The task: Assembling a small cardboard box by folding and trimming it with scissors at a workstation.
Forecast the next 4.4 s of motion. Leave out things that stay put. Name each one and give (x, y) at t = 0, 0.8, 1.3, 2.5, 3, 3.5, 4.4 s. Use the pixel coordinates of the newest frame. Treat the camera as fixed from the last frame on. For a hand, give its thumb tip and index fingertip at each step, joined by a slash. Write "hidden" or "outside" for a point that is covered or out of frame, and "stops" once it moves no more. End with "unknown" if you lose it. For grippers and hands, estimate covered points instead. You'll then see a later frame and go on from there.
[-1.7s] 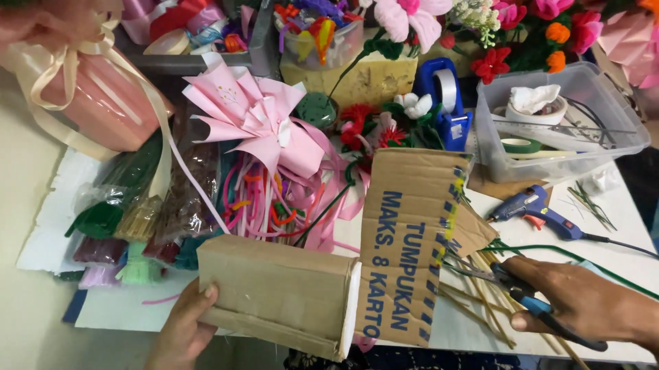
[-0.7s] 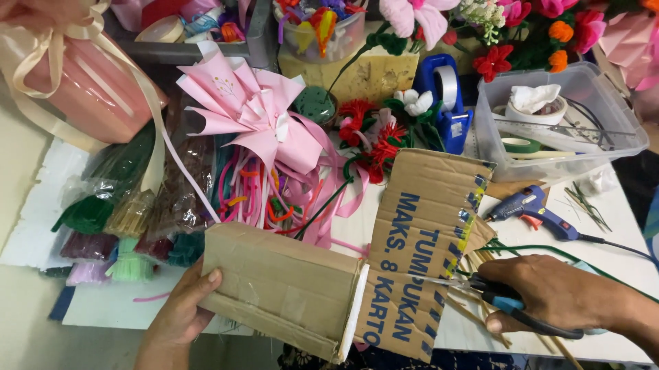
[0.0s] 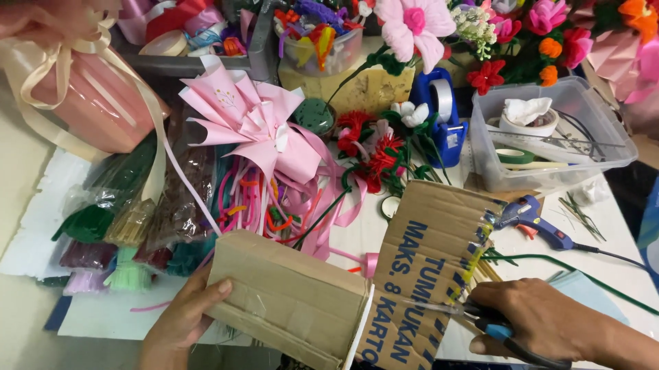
small brown cardboard box: (290, 299) (287, 305) (294, 315) (304, 293) (284, 260) (317, 260) (340, 259)
blue and black scissors: (468, 313) (464, 333) (453, 352) (443, 309) (462, 296) (486, 243) (444, 250)
printed cardboard offcuts: (439, 243) (440, 249) (435, 273) (443, 239) (428, 240) stops
left hand: (228, 280)/(240, 253) (223, 284)/(234, 251) (239, 295)/(252, 267) (247, 269)/(263, 245) (224, 254)/(236, 233) (266, 279)/(267, 250) (294, 281)/(282, 260)
right hand: (460, 345)/(484, 329) (468, 361)/(477, 357) (441, 369)/outside (438, 325)/(456, 329) (445, 309)/(448, 316) (454, 270)/(424, 254) (421, 260)/(415, 228)

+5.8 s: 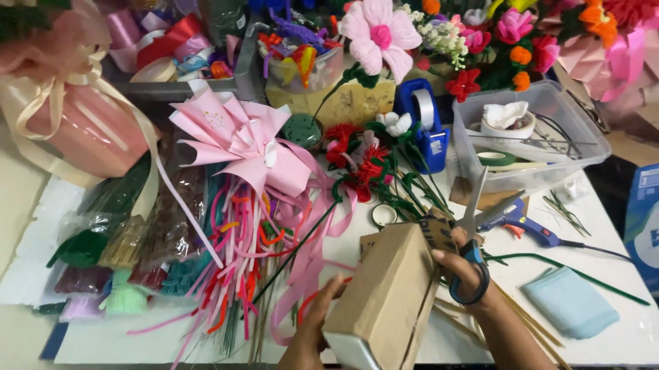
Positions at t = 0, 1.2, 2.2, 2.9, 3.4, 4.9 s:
small brown cardboard box: (385, 296) (355, 318) (368, 318) (372, 319) (380, 321) (397, 316)
blue and black scissors: (471, 236) (491, 290) (448, 284) (445, 288) (442, 282) (442, 275)
left hand: (340, 274)/(360, 284) (333, 281)/(341, 259) (350, 283)/(360, 254) (357, 287)/(370, 256) (371, 288)/(382, 259) (401, 281)/(406, 269)
right hand: (439, 265)/(436, 251) (473, 302)/(477, 294) (432, 310)/(452, 286) (424, 301)/(455, 288) (439, 290)/(454, 289) (454, 280)/(456, 288)

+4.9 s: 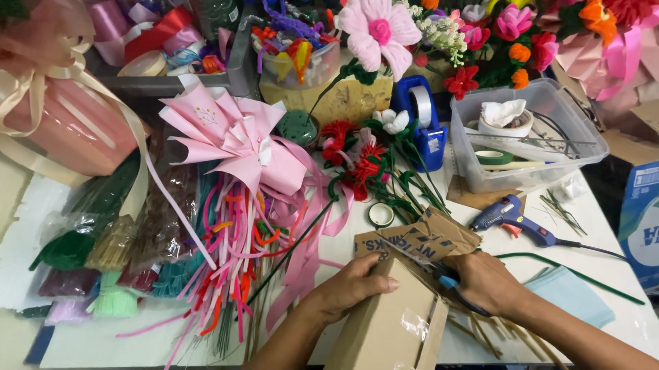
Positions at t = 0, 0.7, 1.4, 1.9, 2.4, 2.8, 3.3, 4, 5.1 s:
small brown cardboard box: (391, 317) (326, 296) (311, 287) (312, 281) (315, 279) (315, 278) (316, 278) (313, 268) (319, 276)
blue and black scissors: (437, 273) (474, 258) (353, 218) (338, 221) stops
printed cardboard offcuts: (412, 241) (412, 241) (412, 241) (412, 241) (399, 257) (405, 252) (390, 257) (438, 266) (514, 139)
left hand: (395, 281)/(401, 269) (285, 255)/(289, 236) (277, 257)/(266, 229) (280, 251)/(272, 229) (281, 248)/(275, 227) (281, 248)/(275, 227) (282, 249)/(275, 228) stops
right hand: (448, 278)/(450, 287) (456, 273)/(476, 269) (336, 226)/(370, 211) (344, 223)/(354, 197) (381, 230)/(381, 213) (383, 222)/(390, 217) (430, 239)/(434, 233) (457, 236)/(455, 237) (546, 138)/(570, 125)

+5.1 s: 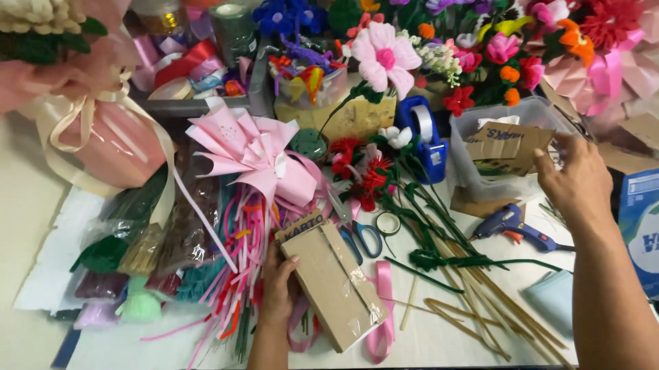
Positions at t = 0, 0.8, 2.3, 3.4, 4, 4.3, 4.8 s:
small brown cardboard box: (332, 281) (379, 285) (395, 264) (384, 264) (390, 267) (385, 247) (374, 216)
left hand: (297, 259)/(289, 232) (343, 283)/(331, 228) (375, 242)/(356, 212) (370, 238)/(352, 217) (379, 238)/(376, 217) (380, 224)/(373, 198) (374, 202)/(368, 178)
right hand: (539, 149)/(560, 137) (419, 294)/(407, 255) (425, 239)/(408, 200) (398, 238)/(397, 201) (402, 240)/(400, 213) (399, 218)/(394, 188) (397, 194)/(390, 158)

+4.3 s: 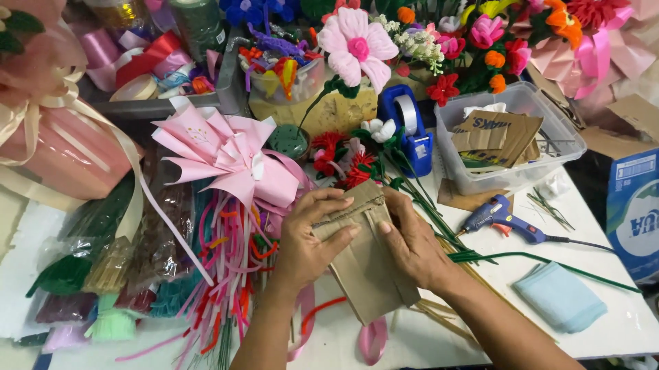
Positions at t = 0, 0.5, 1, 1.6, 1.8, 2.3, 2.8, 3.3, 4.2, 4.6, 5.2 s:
small brown cardboard box: (364, 252) (353, 218) (340, 257) (350, 232) (358, 234) (326, 267) (325, 275) (322, 283) (352, 248) (344, 243) (335, 239)
blue and black scissors: hidden hidden hidden hidden hidden (344, 220) (331, 216) (335, 215) (412, 228) (392, 226) (370, 207)
left hand: (359, 228)/(351, 200) (352, 204)/(344, 179) (335, 231)/(327, 209) (364, 239)/(351, 215) (380, 242)/(371, 212) (339, 281)/(328, 262) (324, 303)/(319, 278) (335, 300)/(323, 282) (370, 254)/(353, 234) (341, 247)/(340, 222) (319, 228)/(336, 213)
right hand: (378, 221)/(374, 187) (376, 194)/(368, 155) (355, 225)/(348, 194) (374, 232)/(375, 200) (379, 243)/(380, 208) (346, 287)/(343, 246) (335, 229)/(341, 222) (342, 232)/(355, 222) (400, 254)/(399, 239) (376, 247)/(375, 231) (355, 228)/(356, 214)

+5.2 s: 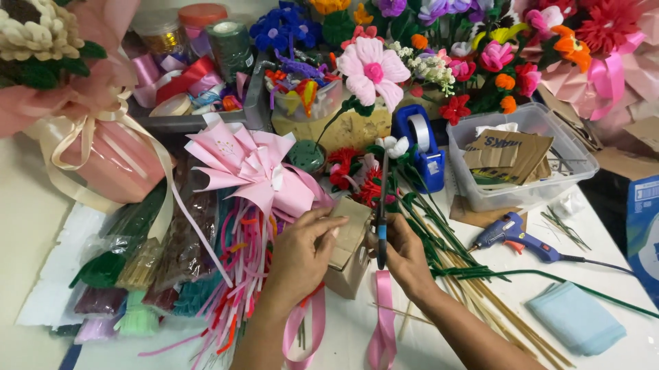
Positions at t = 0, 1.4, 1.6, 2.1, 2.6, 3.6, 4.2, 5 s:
small brown cardboard box: (348, 245) (343, 267) (345, 267) (353, 278) (356, 282) (351, 283) (354, 277) (353, 259)
blue and black scissors: (382, 216) (380, 224) (400, 260) (396, 296) (402, 307) (399, 280) (412, 219) (408, 223)
left hand: (333, 233)/(350, 219) (338, 272)/(338, 232) (345, 275)/(337, 231) (355, 295)/(342, 238) (355, 302)/(346, 240) (363, 307)/(340, 246) (358, 289)/(340, 239) (331, 243)/(342, 223)
right hand: (367, 235)/(369, 223) (373, 245)/(362, 231) (402, 279)/(392, 280) (395, 333)/(420, 320) (395, 340)/(412, 333) (397, 304)/(407, 310) (420, 243)/(433, 226) (361, 268)/(351, 221)

